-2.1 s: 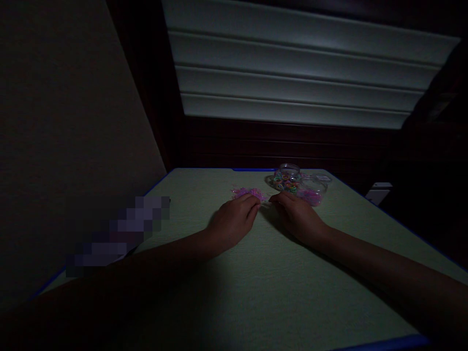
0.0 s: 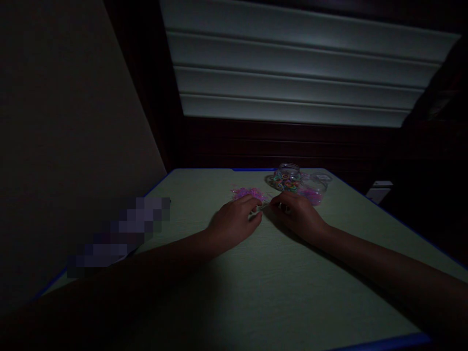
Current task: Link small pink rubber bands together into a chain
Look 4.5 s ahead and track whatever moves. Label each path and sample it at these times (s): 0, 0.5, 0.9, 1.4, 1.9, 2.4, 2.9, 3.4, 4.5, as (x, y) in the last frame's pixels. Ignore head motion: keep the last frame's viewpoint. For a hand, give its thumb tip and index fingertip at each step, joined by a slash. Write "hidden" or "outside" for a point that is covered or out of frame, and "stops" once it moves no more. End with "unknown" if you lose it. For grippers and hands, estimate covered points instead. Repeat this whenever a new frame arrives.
right hand: (276, 209)/(271, 208) (273, 210)/(269, 205) (276, 209)/(270, 209) (276, 210)/(271, 209) (299, 184)/(298, 185) (323, 179)/(321, 183) (299, 186)/(296, 185) (276, 204)/(273, 204) (278, 204)/(273, 206)

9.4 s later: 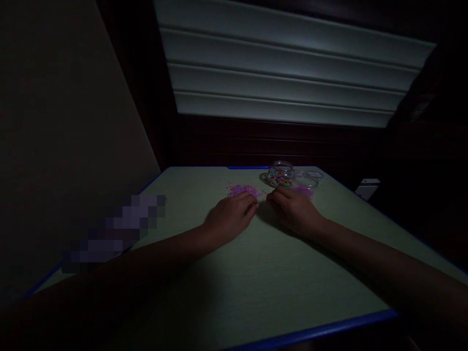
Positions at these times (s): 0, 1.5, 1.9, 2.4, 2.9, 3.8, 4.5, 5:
right hand: (274, 205)/(269, 203) (289, 191)/(286, 190) (272, 201)/(269, 203) (270, 204)/(272, 207) (273, 200)/(274, 204) (272, 193)/(268, 194) (269, 199)/(267, 201) (268, 198)/(266, 198)

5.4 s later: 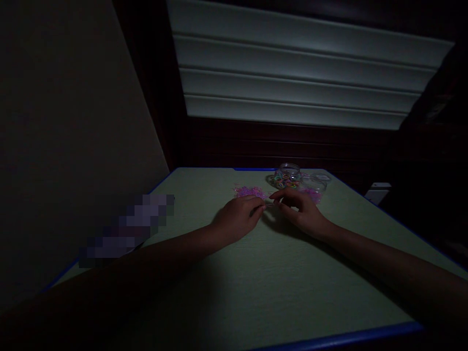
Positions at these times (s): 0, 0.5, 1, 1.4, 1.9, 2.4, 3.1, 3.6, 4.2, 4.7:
small pink rubber band: (269, 202) (268, 203) (269, 203) (268, 203) (268, 202) (270, 202) (269, 201) (268, 202) (279, 197) hidden
right hand: (278, 204)/(272, 200) (277, 209)/(271, 206) (276, 206)/(273, 207) (275, 206)/(272, 207) (276, 204)/(273, 204) (276, 205)/(272, 204) (277, 205)/(272, 200) (277, 205)/(273, 205) (286, 198)/(281, 198) (315, 176)/(314, 176)

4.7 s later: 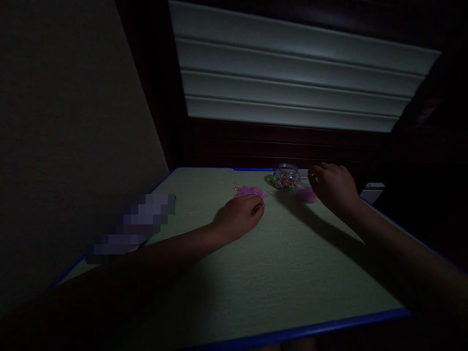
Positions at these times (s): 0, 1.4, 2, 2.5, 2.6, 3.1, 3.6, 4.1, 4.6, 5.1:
right hand: (313, 176)/(312, 176) (298, 188)/(292, 184) (273, 202)/(270, 202) (270, 202)/(269, 202) (270, 202)/(269, 204) (269, 202)/(267, 204) (274, 199)/(269, 200) (278, 204)/(273, 205) stops

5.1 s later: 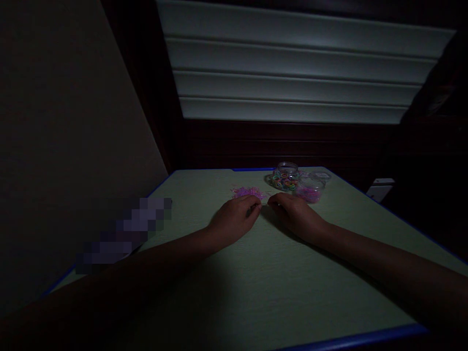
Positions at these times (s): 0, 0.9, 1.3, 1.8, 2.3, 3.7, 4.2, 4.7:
right hand: (275, 208)/(269, 207) (273, 202)/(270, 209) (272, 206)/(268, 209) (272, 208)/(267, 207) (273, 208)/(269, 208) (275, 209)/(271, 209) (277, 209)/(273, 209) (310, 183)/(307, 181)

